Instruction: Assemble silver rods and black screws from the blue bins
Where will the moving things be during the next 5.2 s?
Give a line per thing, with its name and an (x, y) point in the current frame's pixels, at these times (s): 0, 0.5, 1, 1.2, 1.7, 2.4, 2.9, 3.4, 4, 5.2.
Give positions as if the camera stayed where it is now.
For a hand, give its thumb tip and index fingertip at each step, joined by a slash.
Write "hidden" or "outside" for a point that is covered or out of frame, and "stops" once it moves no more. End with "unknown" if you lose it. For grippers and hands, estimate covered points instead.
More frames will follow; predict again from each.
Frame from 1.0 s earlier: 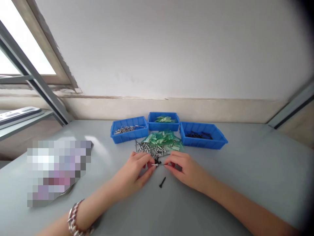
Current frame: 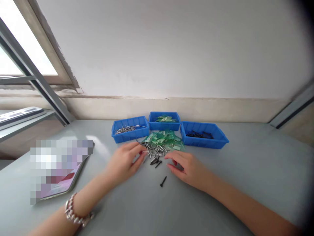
silver rod: (146, 152) (116, 127) hidden hidden hidden hidden hidden hidden hidden hidden
left hand: (145, 153)/(146, 154) (115, 128)/(114, 131) (128, 136)/(128, 134) (137, 144)/(136, 144) (132, 141)/(134, 144) (150, 161)/(151, 164) (149, 162)/(152, 164) (147, 165)/(151, 163) (148, 165)/(151, 165) (154, 167)/(156, 169)
right hand: (169, 165)/(164, 160) (170, 164)/(164, 162) (170, 164)/(164, 162) (170, 164)/(164, 163) (169, 164)/(165, 165) (168, 165)/(164, 163) (169, 165)/(164, 165) (169, 164)/(165, 166) (169, 164)/(164, 166) (167, 169)/(163, 172)

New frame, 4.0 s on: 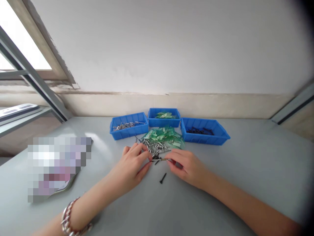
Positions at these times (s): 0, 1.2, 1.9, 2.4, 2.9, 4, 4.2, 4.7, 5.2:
left hand: (148, 161)/(150, 161) (154, 163)/(156, 166) (154, 163)/(153, 167) (154, 163)/(154, 166) (153, 163)/(155, 166) (152, 164)/(154, 167) (153, 163)/(155, 166) (152, 163)/(155, 166) (153, 163)/(156, 163)
right hand: (169, 161)/(164, 163) (166, 165)/(162, 169) (166, 169)/(162, 173) (166, 170)/(163, 174) (166, 167)/(163, 171) (167, 165)/(163, 165) (167, 165)/(163, 165) (168, 164)/(164, 165) (168, 162)/(163, 163)

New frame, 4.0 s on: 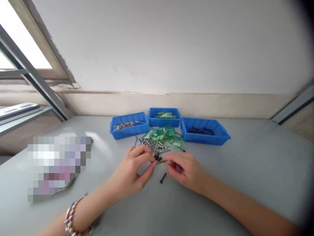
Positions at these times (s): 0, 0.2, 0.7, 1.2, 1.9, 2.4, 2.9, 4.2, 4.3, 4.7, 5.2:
silver rod: (159, 163) (160, 162) (160, 162) (159, 160) (143, 143) (135, 135) (116, 127) hidden hidden hidden hidden
silver rod: hidden hidden hidden hidden (146, 155) (146, 155) (146, 155) hidden hidden (154, 158) (157, 162)
left hand: (153, 163)/(155, 166) (153, 163)/(155, 166) (153, 163)/(155, 165) (153, 163)/(156, 163) (140, 146)/(143, 147) (133, 136)/(133, 139) (116, 126)/(113, 124) (147, 154)/(151, 150) (147, 154)/(151, 150) (151, 159)/(155, 157) (155, 163)/(158, 161)
right hand: (167, 164)/(163, 165) (167, 165)/(163, 165) (168, 164)/(164, 165) (168, 162)/(164, 162) (171, 159)/(164, 157) (172, 160)/(163, 159) (171, 161)/(163, 160) (170, 161)/(162, 162) (170, 161)/(162, 162) (167, 160)/(162, 157) (166, 163)/(160, 162)

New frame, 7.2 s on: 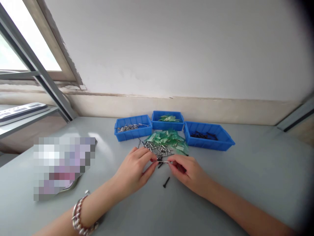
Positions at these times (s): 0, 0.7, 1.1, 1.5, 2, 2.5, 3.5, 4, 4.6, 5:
silver rod: (163, 162) (163, 164) (162, 163) (162, 163) (163, 163) (148, 149) (121, 128) hidden hidden hidden
left hand: (156, 162)/(156, 163) (156, 164)/(156, 165) (155, 163)/(156, 165) (156, 164)/(157, 165) (156, 164)/(157, 164) (147, 149)/(148, 151) (122, 130)/(120, 129) (132, 137)/(134, 137) (138, 143)/(142, 143) (141, 146)/(144, 146)
right hand: (171, 165)/(166, 165) (172, 165)/(167, 167) (172, 165)/(167, 166) (171, 165)/(166, 165) (171, 165)/(166, 165) (172, 165)/(165, 163) (172, 167)/(166, 166) (166, 189)/(164, 182) (167, 183)/(165, 183) (166, 182)/(165, 183)

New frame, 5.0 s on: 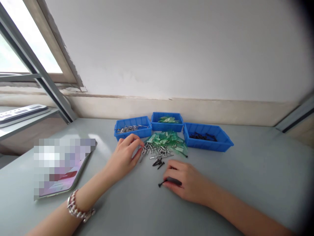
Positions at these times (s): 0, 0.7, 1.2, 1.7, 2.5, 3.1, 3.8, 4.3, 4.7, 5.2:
black screw: (162, 183) (162, 180) (163, 172) (162, 169) stops
left hand: (140, 147)/(144, 147) (143, 151)/(146, 152) (158, 175)/(160, 172) (157, 171)/(159, 171) (157, 172)/(161, 169) (156, 172)/(161, 172) (155, 173)/(160, 172) (154, 173)/(159, 172) (154, 174)/(160, 171) (156, 170)/(158, 167)
right hand: (166, 183)/(164, 184) (166, 180)/(163, 182) (167, 172)/(163, 174) (169, 174)/(164, 170) (168, 173)/(163, 173) (168, 173)/(163, 173) (168, 172)/(163, 173) (167, 173)/(162, 173) (167, 172)/(162, 173) (169, 170)/(163, 170)

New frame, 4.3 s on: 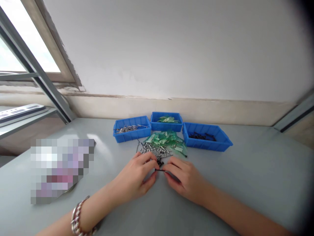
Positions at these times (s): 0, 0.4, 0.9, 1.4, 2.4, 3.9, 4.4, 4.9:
black screw: (160, 170) (160, 170) (161, 168) (159, 168) (159, 169) (155, 156) (117, 127) hidden
left hand: (153, 173)/(159, 172) (153, 174)/(159, 171) (155, 170)/(157, 167) (155, 170)/(157, 167) (154, 169)/(156, 168) (149, 157)/(149, 157) (119, 127)/(117, 127) (139, 144)/(139, 140)
right hand: (167, 173)/(162, 173) (167, 172)/(162, 173) (168, 170)/(162, 170) (168, 171)/(162, 171) (168, 171)/(162, 171) (171, 168)/(163, 157) (171, 168)/(162, 163) (170, 166)/(163, 162)

